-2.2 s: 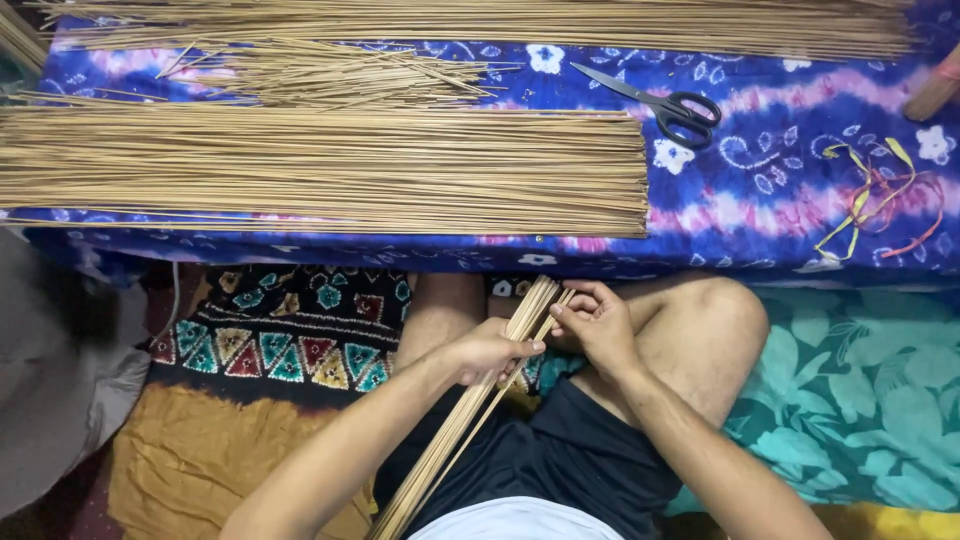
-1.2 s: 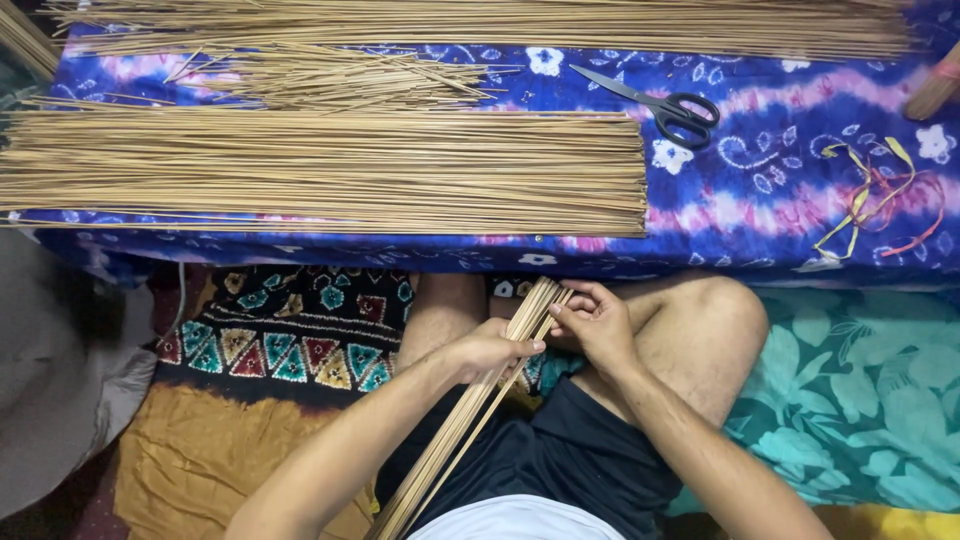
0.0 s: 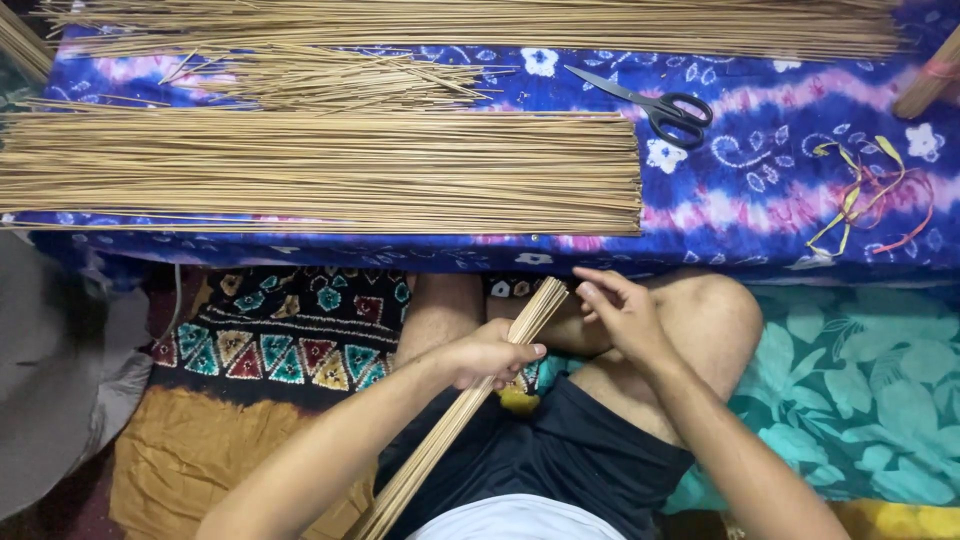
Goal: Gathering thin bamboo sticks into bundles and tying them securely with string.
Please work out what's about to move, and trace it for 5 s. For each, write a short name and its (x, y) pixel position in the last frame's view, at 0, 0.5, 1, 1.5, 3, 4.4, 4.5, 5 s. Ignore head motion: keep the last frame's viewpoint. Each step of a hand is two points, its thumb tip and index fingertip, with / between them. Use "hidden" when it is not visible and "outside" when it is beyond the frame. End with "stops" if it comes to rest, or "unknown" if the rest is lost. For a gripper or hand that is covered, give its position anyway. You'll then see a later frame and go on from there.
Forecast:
bundle of thin bamboo sticks: (447, 429) (405, 428) (276, 426) (284, 424) (323, 425) (308, 414) (309, 414) (316, 413)
left hand: (539, 351)/(524, 353) (539, 391)/(523, 389) (535, 397)/(524, 381) (531, 383)/(517, 367) (514, 376)/(506, 375) (515, 384)/(511, 377) (519, 385)/(518, 380) (526, 391)/(523, 382)
right hand: (583, 287)/(578, 267) (644, 241)/(555, 259) (546, 375)/(533, 325) (557, 365)/(519, 316) (654, 234)/(582, 246) (640, 241)/(562, 264) (631, 247)/(552, 269) (621, 262)/(540, 284)

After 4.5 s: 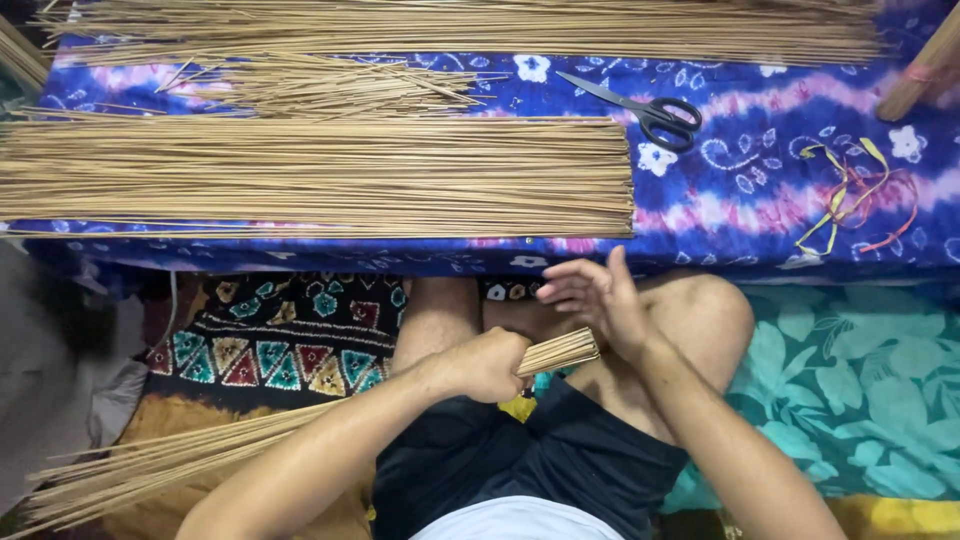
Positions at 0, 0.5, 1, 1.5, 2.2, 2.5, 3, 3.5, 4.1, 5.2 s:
bundle of thin bamboo sticks: (307, 417) (314, 416) (284, 407) (284, 406) (284, 393) (283, 419) (283, 409) (284, 418) (291, 412) (277, 438)
left hand: (516, 386)/(515, 381) (523, 391)/(520, 383) (502, 381)/(501, 376) (513, 368)/(508, 357) (512, 368)/(518, 357) (527, 368)/(519, 352) (511, 378)/(508, 372) (525, 377)/(516, 363) (515, 372)/(507, 369) (485, 351)/(482, 345)
right hand: (625, 247)/(547, 270) (615, 262)/(536, 285) (529, 374)/(527, 338) (554, 356)/(552, 341) (556, 385)/(564, 368) (561, 348)/(553, 331) (555, 383)/(564, 363) (551, 340)/(548, 337) (577, 276)/(519, 304) (596, 223)/(596, 203)

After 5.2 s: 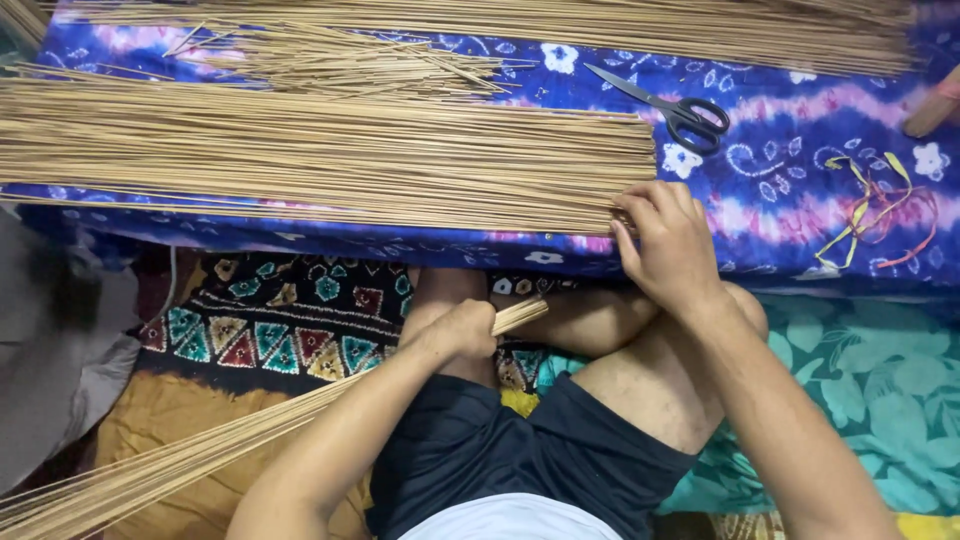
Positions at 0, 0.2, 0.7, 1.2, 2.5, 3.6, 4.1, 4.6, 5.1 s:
bundle of thin bamboo sticks: (270, 422) (268, 425) (269, 426) (268, 422) (279, 417) (290, 437) (319, 420) (382, 402) (393, 390)
few thin bamboo sticks: hidden hidden (321, 222) (314, 219) (305, 304) (296, 423) (348, 414) (395, 403) (403, 402)
left hand: (487, 344)/(483, 337) (488, 343)/(483, 338) (489, 343)/(483, 337) (488, 344)/(482, 337) (514, 388)/(509, 378) (517, 376)/(489, 379) (498, 368)/(483, 357) (500, 342)/(484, 344) (524, 340)/(504, 342)
right hand: (614, 223)/(616, 202) (615, 215)/(612, 203) (582, 242)/(595, 228) (576, 249)/(579, 244) (583, 312)/(577, 309) (575, 368)/(562, 369) (596, 335)/(588, 326) (587, 297)/(595, 276) (564, 314)/(572, 295)

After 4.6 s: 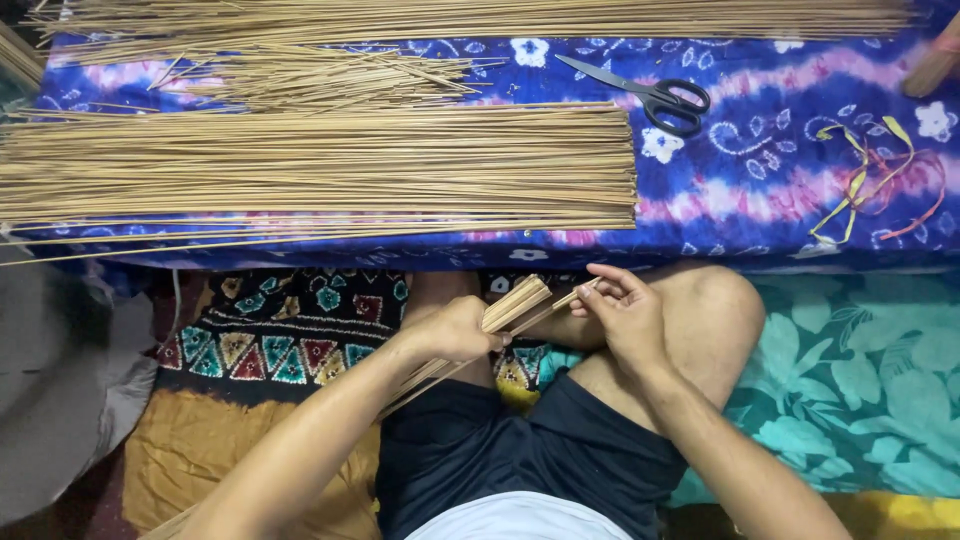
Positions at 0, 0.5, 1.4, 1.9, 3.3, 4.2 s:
bundle of thin bamboo sticks: (382, 405) (393, 393) (380, 398) (379, 400) (382, 400) (312, 409)
left hand: (497, 340)/(482, 343) (522, 337)/(502, 340) (538, 339)/(516, 333) (542, 346)/(516, 332) (540, 343)/(525, 331) (523, 373)/(522, 359)
right hand: (582, 291)/(590, 268) (561, 309)/(568, 289) (560, 308)/(576, 292) (560, 308)/(575, 294) (562, 310)/(576, 292) (583, 285)/(537, 289)

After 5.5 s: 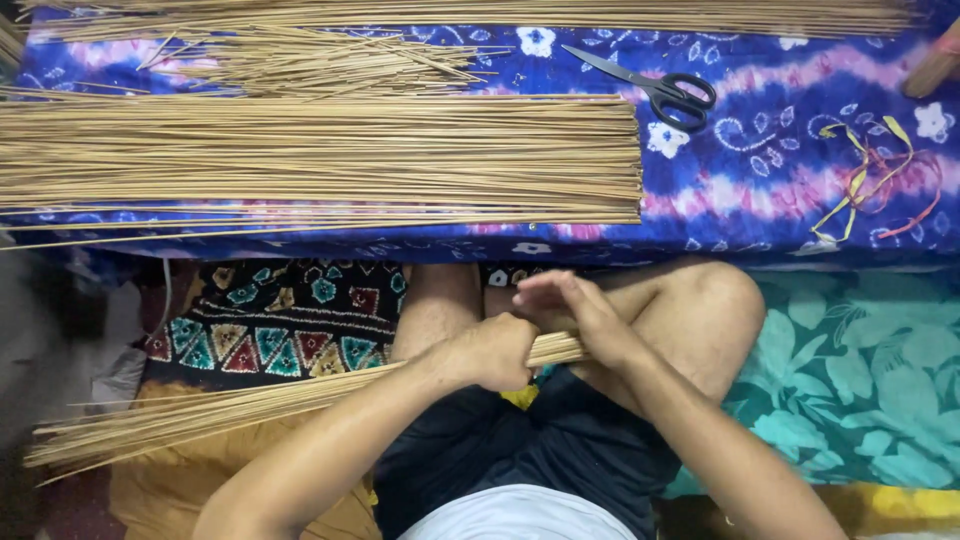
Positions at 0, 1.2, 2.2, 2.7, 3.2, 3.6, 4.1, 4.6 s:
bundle of thin bamboo sticks: (307, 396) (304, 370) (281, 349) (283, 401) (283, 350) (277, 434) (284, 359) (285, 379)
left hand: (522, 378)/(521, 366) (517, 377)/(514, 365) (491, 361)/(491, 356) (508, 378)/(485, 371) (498, 337)/(502, 340) (518, 376)/(502, 380) (508, 364)/(498, 341) (502, 369)/(499, 358)
right hand: (572, 271)/(523, 285) (539, 396)/(529, 348) (543, 369)/(552, 352) (558, 327)/(556, 320) (552, 369)/(564, 355) (559, 332)/(559, 323) (566, 350)/(568, 337) (558, 368)/(573, 351)

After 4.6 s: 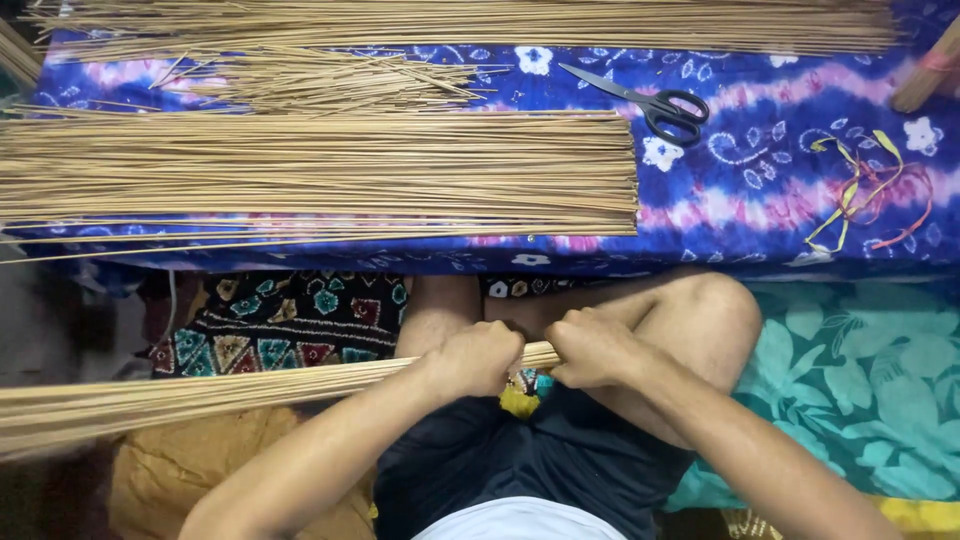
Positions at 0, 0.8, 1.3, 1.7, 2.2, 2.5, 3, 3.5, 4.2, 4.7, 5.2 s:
bundle of thin bamboo sticks: (285, 387) (285, 406) (284, 405) (283, 396) (284, 370) (285, 419) (287, 360) (288, 397) (294, 386) (292, 393) (292, 396)
left hand: (502, 378)/(499, 366) (500, 376)/(494, 372) (508, 383)/(494, 379) (496, 373)/(495, 371) (500, 374)/(495, 358) (504, 385)/(484, 387) (492, 364)/(494, 351) (489, 364)/(491, 358) (486, 371)/(492, 365) (493, 374)/(501, 368) (494, 374)/(503, 368)
right hand: (558, 377)/(573, 360) (558, 372)/(560, 349) (562, 348)/(561, 337) (558, 373)/(554, 346) (558, 362)/(558, 345) (548, 339)/(546, 336) (562, 360)/(560, 347) (557, 319)/(549, 299) (578, 282)/(537, 299) (603, 255)/(540, 270) (573, 280)/(525, 296)

